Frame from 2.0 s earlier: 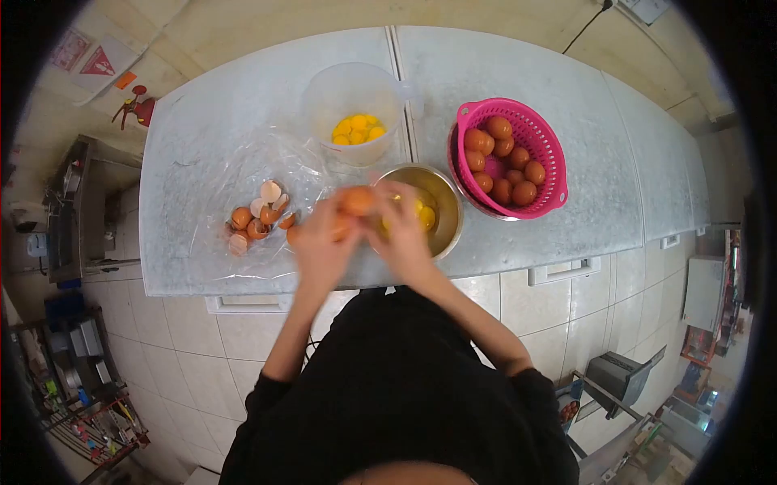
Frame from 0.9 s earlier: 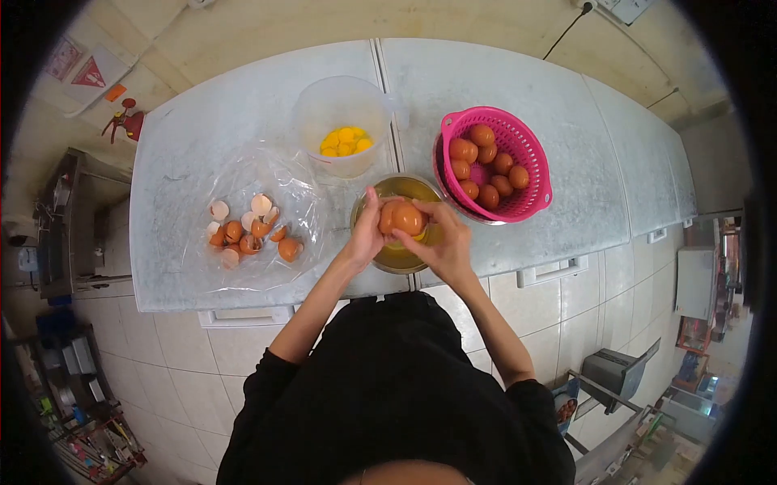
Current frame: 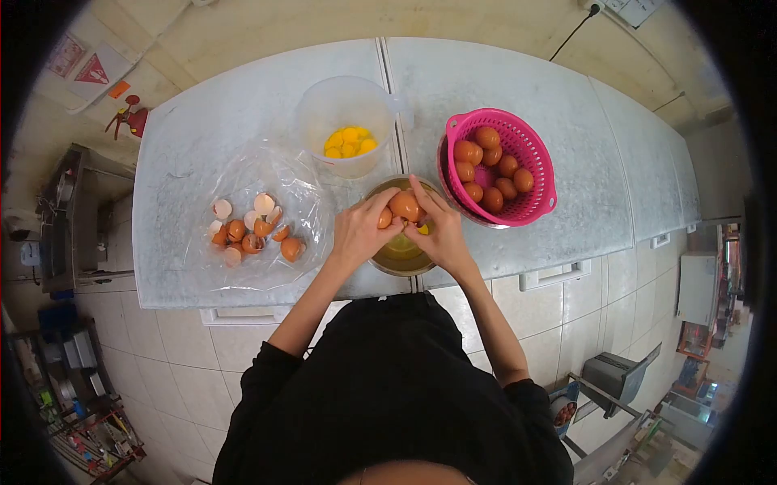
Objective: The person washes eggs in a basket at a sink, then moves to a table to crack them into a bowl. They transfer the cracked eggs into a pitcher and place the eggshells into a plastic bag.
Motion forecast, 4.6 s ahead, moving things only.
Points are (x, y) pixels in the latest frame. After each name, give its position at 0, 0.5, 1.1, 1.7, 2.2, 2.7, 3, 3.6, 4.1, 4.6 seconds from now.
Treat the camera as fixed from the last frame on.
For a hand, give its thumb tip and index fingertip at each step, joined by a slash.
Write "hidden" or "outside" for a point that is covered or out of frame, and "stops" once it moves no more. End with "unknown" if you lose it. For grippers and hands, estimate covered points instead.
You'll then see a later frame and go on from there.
steel bowl: (404, 227) (404, 227) (404, 227) (404, 227) (404, 227) (404, 227) (404, 227) (404, 227) (405, 225) (413, 186)
brown egg: (384, 217) (390, 216) (235, 257) (399, 221) (386, 221) (385, 225) (386, 223) (311, 246) (252, 268) (252, 266)
brown egg: hidden hidden hidden (433, 208) (418, 204) (408, 207) (410, 209) (332, 211) (240, 212) hidden
left hand: (395, 213)/(397, 186) (401, 207)/(404, 175) (234, 241)/(231, 225) (371, 189)/(413, 201) (406, 215)/(409, 190) (398, 217)/(398, 190) (393, 211)/(401, 191) (325, 229)/(318, 197) (246, 254)/(255, 247) (233, 259)/(252, 238)
right hand: (409, 220)/(411, 175) (433, 213)/(431, 184) (455, 177)/(459, 149) (431, 221)/(439, 189) (424, 203)/(428, 174) (407, 226)/(416, 176) (418, 225)/(414, 186) (336, 235)/(344, 191) (432, 245)/(448, 219) (474, 209)/(480, 157)

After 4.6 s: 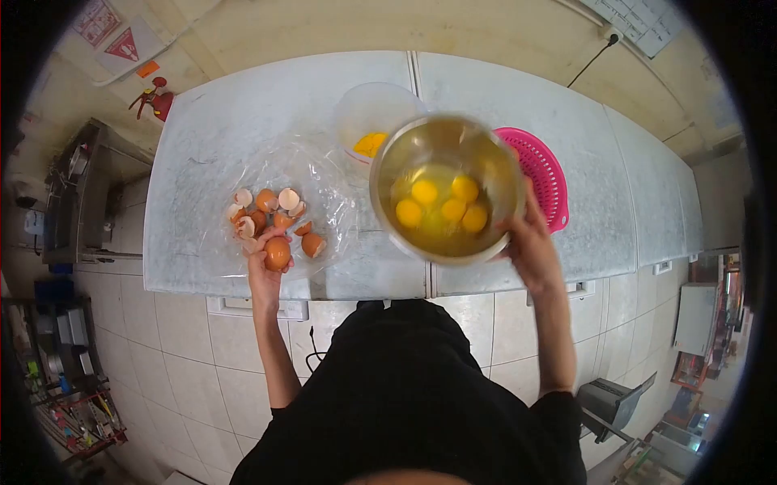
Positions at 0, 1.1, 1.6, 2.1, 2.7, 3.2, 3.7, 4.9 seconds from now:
steel bowl: (447, 189) (448, 113) (424, 231) (425, 223) stops
brown egg: (277, 253) (384, 203) (382, 232) (419, 234) (422, 213) (431, 213) (448, 207) hidden
brown egg: (509, 155) (509, 155) (509, 155) (513, 160) (460, 213) (457, 219) (474, 218) (434, 228)
left hand: (259, 245)/(280, 226) (372, 184)/(391, 170) (366, 218)/(389, 212) (402, 204)/(431, 217) (428, 206)/(436, 198) (427, 221)/(432, 192) (433, 222)/(457, 182) (434, 206)/(442, 207)
right hand: (501, 215)/(508, 170) (500, 166)/(478, 122) (462, 241)/(471, 222) (509, 167)/(507, 146) (457, 220)/(462, 193) (438, 220)/(437, 196) (456, 213)/(456, 189) (485, 171)/(492, 150)

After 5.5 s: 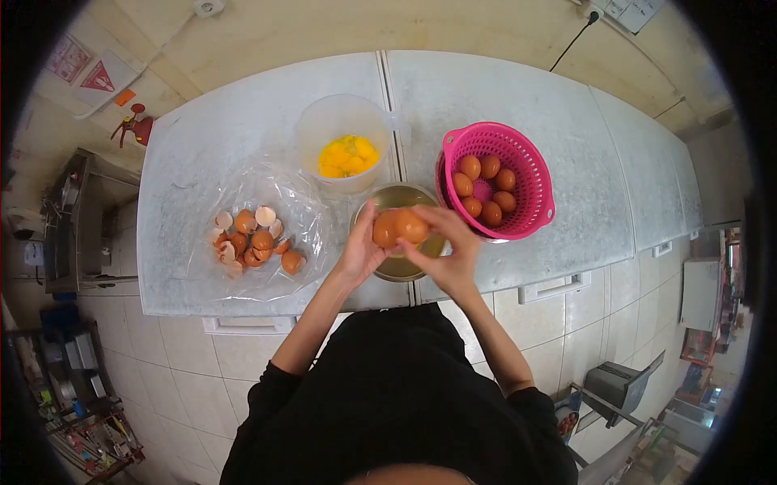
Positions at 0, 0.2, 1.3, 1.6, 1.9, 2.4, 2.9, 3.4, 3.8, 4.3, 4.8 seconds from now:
brown egg: (386, 230) (380, 230) (360, 253) (255, 266) (350, 264) (387, 239) (387, 239) (383, 233) (378, 229) (379, 230) (347, 253)
brown egg: (410, 226) (412, 219) (379, 229) hidden hidden hidden hidden hidden hidden hidden hidden
brown egg: (469, 167) (469, 167) (469, 167) (469, 167) (470, 165) (465, 166) (433, 211) (413, 215) (404, 216) (398, 215) (365, 230)
left hand: (371, 199)/(398, 203) (399, 226)/(403, 203) (368, 244)/(359, 211) (260, 253)/(250, 239) (337, 244)/(351, 236) (376, 216)/(397, 214) (370, 209)/(400, 215) (403, 228)/(401, 194) (398, 226)/(395, 198) (391, 223)/(393, 196) (355, 245)/(340, 213)
right hand: (406, 235)/(417, 204) (414, 223)/(417, 193) (376, 245)/(380, 203) (424, 187)/(424, 180) (461, 164)/(475, 156) (458, 164)/(467, 153) (418, 220)/(421, 191) (424, 205)/(416, 188) (403, 227)/(409, 184) (413, 235)/(407, 197) (363, 245)/(367, 203)

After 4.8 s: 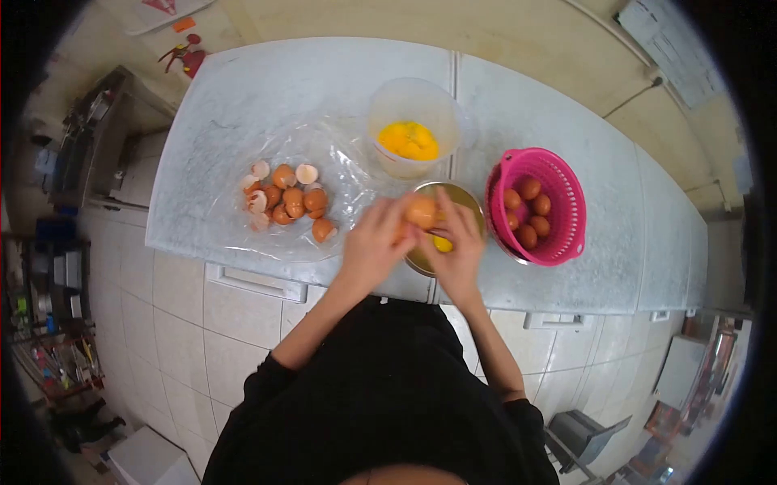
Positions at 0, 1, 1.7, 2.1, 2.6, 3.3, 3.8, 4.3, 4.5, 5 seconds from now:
steel bowl: (442, 229) (456, 227) (458, 85) (456, 93) (427, 235) stops
brown egg: (399, 228) (275, 219) (275, 233) (393, 236) (356, 266) (423, 226) (415, 227) (405, 222) (405, 221) (339, 224)
brown egg: (511, 199) (511, 199) (511, 199) (511, 199) (511, 199) (512, 193) (448, 221) (435, 217) (434, 215) (366, 204)
left hand: (407, 223)/(405, 188) (280, 200)/(278, 191) (287, 220)/(284, 210) (401, 218)/(404, 190) (371, 244)/(376, 243) (405, 191)/(436, 211) (433, 220)/(441, 198) (423, 223)/(430, 196) (419, 218)/(426, 192) (364, 215)/(349, 186)
right hand: (415, 226)/(433, 186) (496, 248)/(482, 251) (500, 84)/(508, 36) (511, 132)/(494, 68) (466, 254)/(482, 227) (498, 206)/(510, 182) (459, 213)/(453, 202) (430, 233)/(447, 191) (433, 232)/(445, 189) (377, 230)/(384, 184)

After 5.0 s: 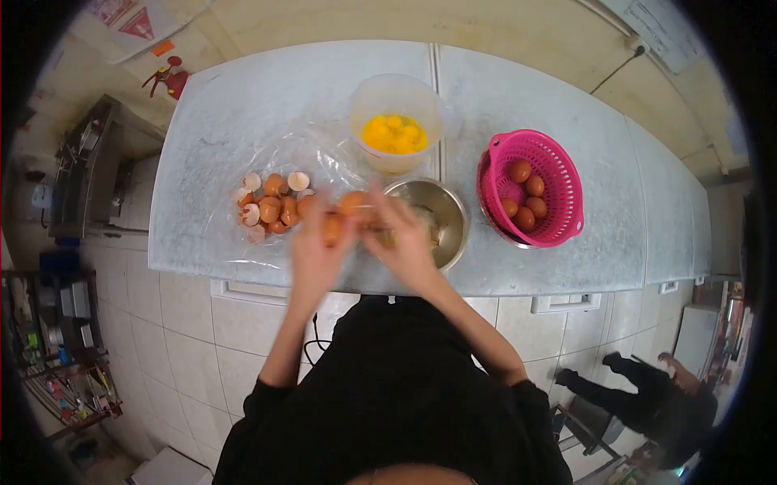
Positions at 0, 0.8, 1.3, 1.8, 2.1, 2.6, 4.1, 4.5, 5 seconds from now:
brown egg: (331, 228) (420, 233) (417, 221) (399, 218) (400, 220) (404, 212) (422, 223) (404, 212) (404, 225)
brown egg: (518, 171) (513, 165) (445, 212) (431, 208) (431, 208) (450, 205) hidden hidden hidden
brown egg: (537, 207) (537, 207) (537, 207) (537, 207) (537, 207) (537, 207) (452, 212) (440, 199) (430, 210)
left hand: (354, 217)/(337, 189) (404, 201)/(435, 215) (415, 195)/(432, 192) (420, 216)/(419, 191) (415, 214)/(416, 191) (425, 203)/(435, 180) (408, 184)/(441, 199) (427, 213)/(428, 182) (417, 220)/(420, 190)
right hand: (370, 229)/(371, 184) (505, 178)/(515, 152) (447, 222)/(454, 186) (426, 222)/(439, 177) (431, 224)/(440, 177) (457, 217)/(457, 185) (435, 229)/(447, 193) (439, 206)/(442, 175) (429, 227)/(435, 182)

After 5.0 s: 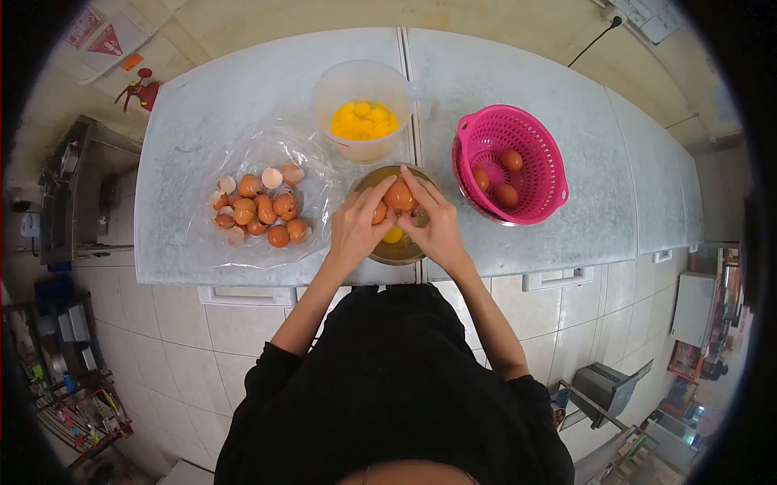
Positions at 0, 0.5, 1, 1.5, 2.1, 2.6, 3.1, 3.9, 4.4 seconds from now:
brown egg: (378, 212) (381, 207) (229, 252) (247, 251) (249, 261) (246, 261) (264, 266) (246, 279) (297, 267)
brown egg: (399, 194) (403, 190) (255, 226) stops
brown eggshell half: (297, 230) (297, 230) (297, 230) (297, 230) (297, 230) (297, 230) (297, 230) (296, 246) (382, 190)
left hand: (390, 206)/(391, 175) (391, 201)/(394, 166) (238, 232)/(209, 220) (256, 233)/(231, 220) (252, 242)/(247, 230) (236, 242)/(238, 232) (255, 245)/(259, 237) (236, 259)/(241, 253) (298, 249)/(302, 241)
right hand: (403, 212)/(404, 164) (411, 208)/(414, 163) (432, 199)/(417, 192) (433, 203)/(429, 202) (447, 174)/(437, 164) (276, 227)/(264, 216) (309, 196)/(300, 186) (300, 242)/(289, 231) (389, 206)/(376, 181)

